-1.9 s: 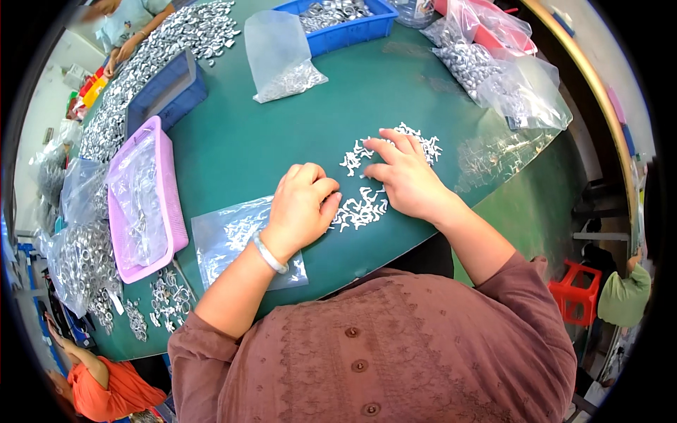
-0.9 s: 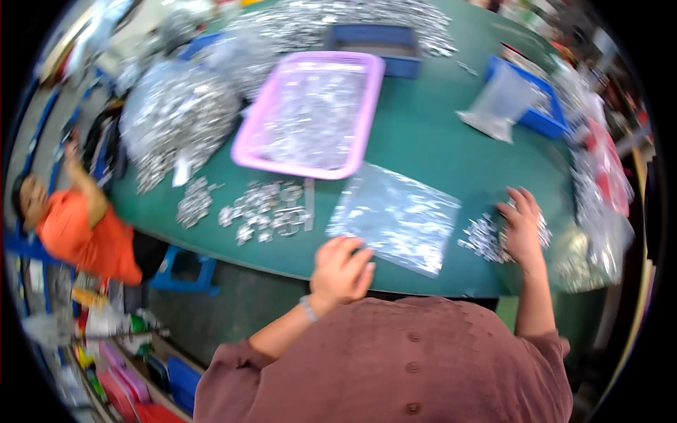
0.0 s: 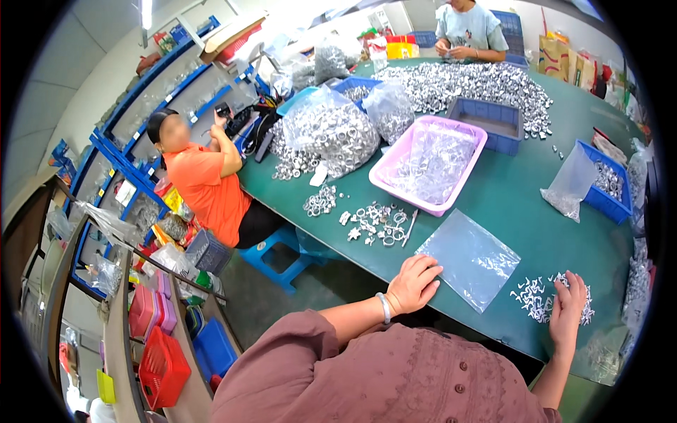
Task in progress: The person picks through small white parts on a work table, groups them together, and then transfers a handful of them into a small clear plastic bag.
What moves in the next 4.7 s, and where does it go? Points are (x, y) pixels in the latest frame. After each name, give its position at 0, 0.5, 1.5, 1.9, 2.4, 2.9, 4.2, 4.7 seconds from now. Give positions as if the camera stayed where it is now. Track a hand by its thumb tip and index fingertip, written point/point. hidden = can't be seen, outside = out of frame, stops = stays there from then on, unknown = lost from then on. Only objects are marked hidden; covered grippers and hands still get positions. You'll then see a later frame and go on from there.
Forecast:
left hand: (436, 282)/(441, 266) (440, 285)/(445, 269) (433, 276)/(433, 278) (268, 285)/(332, 340) (292, 300)/(351, 351) (438, 281)/(480, 353) (537, 276)/(544, 276) (549, 279)/(553, 275)
right hand: (561, 301)/(561, 286) (557, 300)/(558, 286) (559, 303)/(561, 286) (560, 303)/(562, 287) (556, 302)/(558, 285) (550, 311)/(549, 295) (556, 306)/(556, 287) (553, 308)/(550, 292)

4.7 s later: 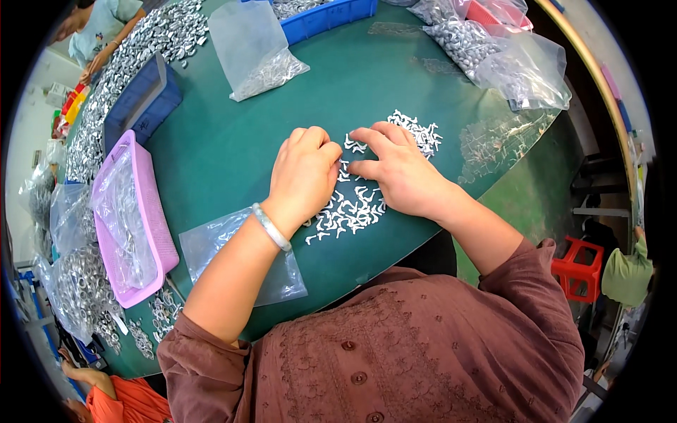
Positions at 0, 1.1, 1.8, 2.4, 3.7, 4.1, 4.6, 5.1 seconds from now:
bunch of small white parts: (349, 208) (351, 206) (352, 203) (351, 201) (357, 199) stops
left hand: (335, 161)/(336, 153) (326, 175)/(334, 163) (321, 165)/(339, 152) (319, 158)/(342, 144) (334, 154)/(357, 138) (331, 150)/(355, 133) (345, 156)/(373, 140) (358, 151)/(382, 140)
right hand: (377, 176)/(354, 168) (388, 155)/(365, 145) (388, 149)/(364, 141) (384, 150)/(361, 142) (398, 142)/(374, 132) (402, 147)/(380, 137) (421, 153)/(401, 145) (398, 162)/(400, 152)

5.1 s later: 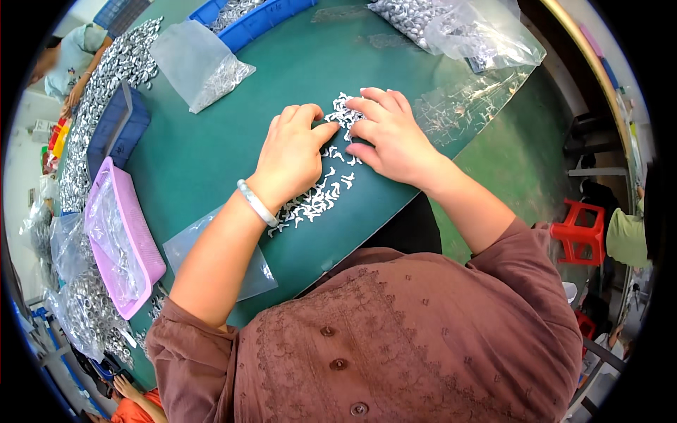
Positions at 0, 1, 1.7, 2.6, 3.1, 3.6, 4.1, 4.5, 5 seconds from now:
small white curved part: hidden hidden hidden hidden hidden (288, 152) (253, 184) (224, 215) (216, 225)
bunch of small white parts: (319, 190) (322, 193) (301, 190) (316, 184) stops
left hand: (310, 141)/(333, 126) (304, 157)/(332, 138) (237, 247)/(254, 234) (324, 122)/(319, 115) (307, 136)/(303, 132) (281, 153)/(276, 150) (255, 195)/(250, 190) (222, 222)/(219, 219) (215, 229)/(212, 227)
right hand: (355, 145)/(355, 135) (365, 140)/(352, 132) (377, 154)/(356, 152) (344, 118)/(339, 114) (342, 130)/(340, 129) (327, 118)/(323, 117) (263, 180)/(262, 174) (233, 216)/(228, 208) (223, 228)/(222, 220)

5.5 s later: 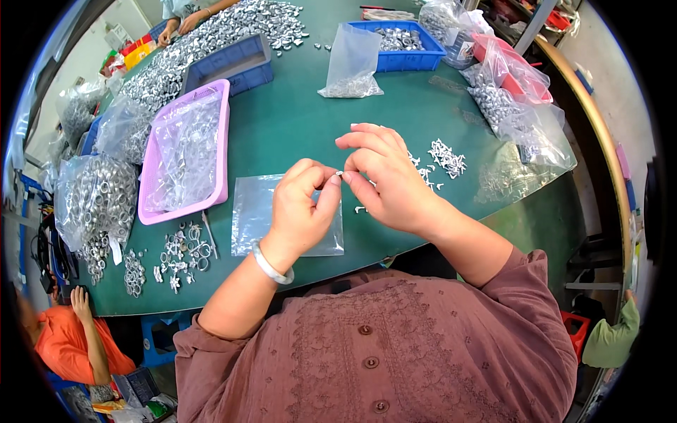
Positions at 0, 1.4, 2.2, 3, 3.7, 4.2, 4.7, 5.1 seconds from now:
small white curved part: (340, 173) (389, 139) hidden hidden hidden hidden hidden hidden
small white curved part: hidden hidden hidden hidden (405, 48) (381, 41) (385, 59) (388, 84)
left hand: (331, 178)/(334, 180) (328, 194)/(323, 200) (375, 191)/(384, 171) (349, 204)/(354, 188) (302, 199)/(304, 184) (286, 199)/(288, 185) (281, 200)/(283, 185) (291, 203)/(291, 188)
right hand: (348, 177)/(351, 171) (387, 129)/(388, 135) (437, 176)/(432, 168) (417, 169)/(417, 168) (408, 50)/(406, 50) (386, 46)/(382, 46) (383, 41)/(384, 43) (399, 19)/(404, 20)

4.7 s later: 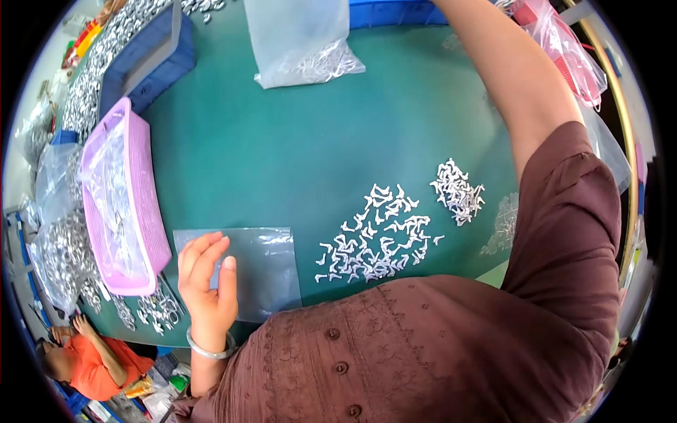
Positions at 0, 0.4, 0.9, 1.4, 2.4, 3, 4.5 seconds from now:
small white curved part: (371, 9) (372, 74) (359, 267) (281, 334) (287, 298) (317, 290) hidden
left hand: (226, 260)/(224, 241) (236, 266)/(232, 249) (269, 309)/(270, 291) (279, 333)/(275, 331) (279, 299)/(279, 296) (306, 291)/(309, 294) (334, 260)/(342, 242)
right hand: outside outside (365, 266)/(358, 251) (285, 341)/(276, 329) (294, 305)/(297, 300) (348, 283)/(351, 280) (411, 252)/(422, 222)

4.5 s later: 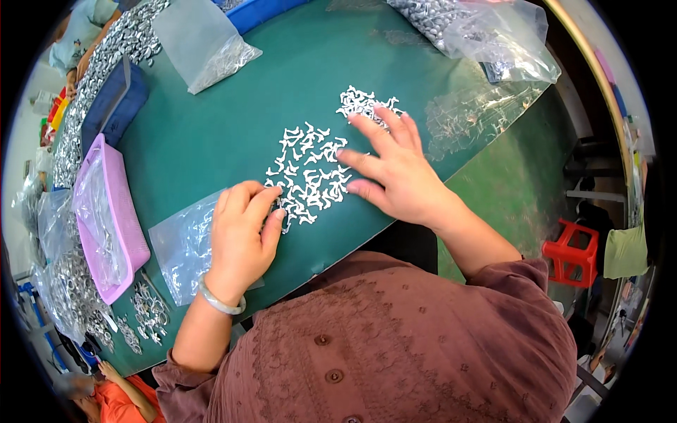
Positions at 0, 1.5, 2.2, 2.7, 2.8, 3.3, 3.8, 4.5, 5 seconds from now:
bunch of small white parts: (308, 174) (331, 175) (332, 175) (332, 176) (333, 175) (334, 176) (335, 177) (340, 174) (341, 169)
left hand: (275, 212)/(275, 191) (327, 131)/(341, 112) (313, 142)/(336, 123) (310, 148)/(337, 131) (310, 149)/(337, 132) (316, 142)/(340, 128) unknown
right hand: (353, 186)/(349, 152) (366, 137)/(359, 120) (375, 127)/(363, 114) (380, 127)/(360, 116) (383, 125)/(364, 115) (387, 147)/(369, 142) (394, 150)/(377, 145) (389, 149)/(377, 140) (393, 145)/(386, 139)

